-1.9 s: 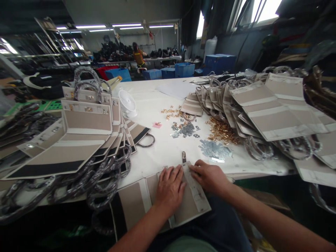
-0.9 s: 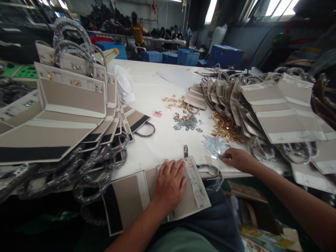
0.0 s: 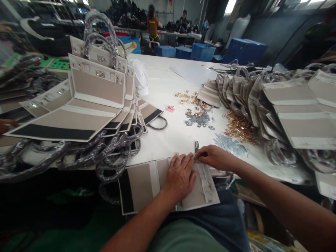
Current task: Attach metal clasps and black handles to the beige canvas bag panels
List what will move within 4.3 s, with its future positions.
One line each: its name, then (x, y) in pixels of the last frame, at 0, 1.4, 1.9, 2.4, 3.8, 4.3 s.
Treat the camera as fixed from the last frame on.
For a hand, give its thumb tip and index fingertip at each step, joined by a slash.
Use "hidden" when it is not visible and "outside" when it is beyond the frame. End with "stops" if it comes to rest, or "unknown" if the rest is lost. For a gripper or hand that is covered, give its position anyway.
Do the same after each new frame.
beige bag panel with wrapped handles: (165, 185) (169, 182) (169, 189) (170, 192) (174, 188) (168, 186)
small hand pressing tool: (204, 154) (207, 153) (207, 158) (202, 146) hidden (203, 152)
left hand: (196, 173)/(195, 157) (197, 161)/(198, 160) (196, 156)/(191, 159) (196, 156)/(190, 155) (198, 164)/(194, 163) (207, 215)/(208, 182)
right hand: (199, 158)/(193, 160) (211, 135)/(216, 149) (208, 140)/(211, 153) (188, 145)/(197, 157) unknown

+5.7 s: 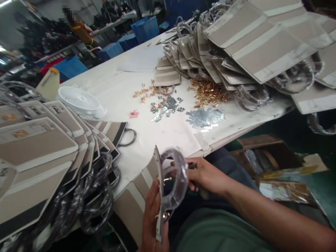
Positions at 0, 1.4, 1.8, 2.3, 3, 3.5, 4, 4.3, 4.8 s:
beige bag panel with wrapped handles: (144, 200) (152, 197) (153, 195) (153, 192) (151, 199) (153, 197) (151, 200) stops
small hand pressing tool: (197, 178) (191, 163) (189, 158) (192, 166) (187, 165) (183, 107) (185, 107) (189, 162) (189, 164)
square metal clasp washer: hidden hidden hidden hidden hidden (178, 111) (180, 115) (179, 168) (181, 169)
right hand: (176, 175)/(173, 175) (186, 166)/(181, 164) (186, 165)/(185, 165) (186, 168)/(189, 169) (185, 168)/(185, 170) (179, 112)/(180, 109) (182, 117)/(183, 116) (180, 170)/(178, 163) (185, 170)/(181, 165)

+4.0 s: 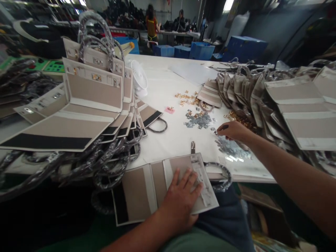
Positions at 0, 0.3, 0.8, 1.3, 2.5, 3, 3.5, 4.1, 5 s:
small hand pressing tool: (224, 127) (216, 175) (211, 177) (211, 175) (218, 167) (213, 173) (232, 177) (212, 175) (206, 177)
square metal clasp washer: (216, 132) (204, 175) (201, 177) (201, 176) (205, 168) (202, 177) stops
right hand: (217, 134)/(217, 134) (206, 177)/(202, 171) (205, 180)/(201, 174) (204, 177)/(199, 173) (206, 170)/(205, 171) (207, 176)/(203, 176) (221, 156)/(224, 163) (211, 156)/(217, 171) (212, 163)/(222, 182)

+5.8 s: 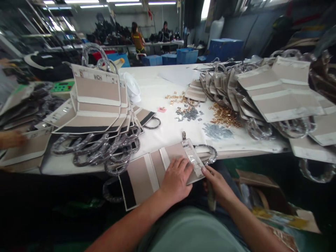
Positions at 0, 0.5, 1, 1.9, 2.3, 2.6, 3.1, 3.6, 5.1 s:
beige bag panel with wrapped handles: (159, 172) (211, 184) (267, 240) (206, 159) (214, 157) (212, 156) (210, 158) (208, 158) (215, 162)
small hand pressing tool: (211, 195) (335, 169) (242, 152) (182, 136) (190, 146) (188, 147) (179, 138) (176, 146) (202, 135)
right hand: (202, 169)/(201, 172) (282, 168)/(269, 157) (215, 173)/(223, 160) (173, 139)/(178, 141) (198, 130)/(202, 141) (195, 132)/(199, 143) (169, 136)/(177, 147) (176, 136)/(184, 147) (198, 135)/(197, 136)

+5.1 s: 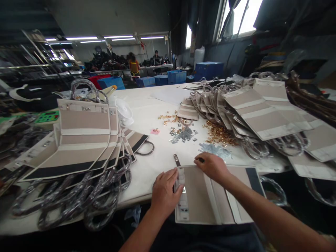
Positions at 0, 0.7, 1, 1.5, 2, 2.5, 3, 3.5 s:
small hand pressing tool: (201, 160) (206, 156) (193, 182) (191, 185) (207, 186) (200, 185) (201, 186) (205, 189)
thin silver backing plate: hidden (201, 155) (184, 176) (185, 173) (184, 171) (178, 173) stops
right hand: (196, 161)/(195, 161) (204, 158)/(205, 158) (190, 179)/(184, 173) (188, 182)/(184, 172) (186, 173)/(185, 170) (178, 172)/(180, 173) (179, 171)/(182, 174) (184, 172)/(182, 174)

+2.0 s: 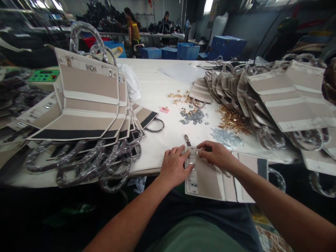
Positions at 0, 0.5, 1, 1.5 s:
small hand pressing tool: (220, 167) (213, 165) (214, 166) (217, 169)
thin silver backing plate: (197, 150) (191, 152) stops
right hand: (199, 153)/(197, 150) (191, 151)/(192, 153) (192, 151)/(193, 154) (197, 152)/(194, 153)

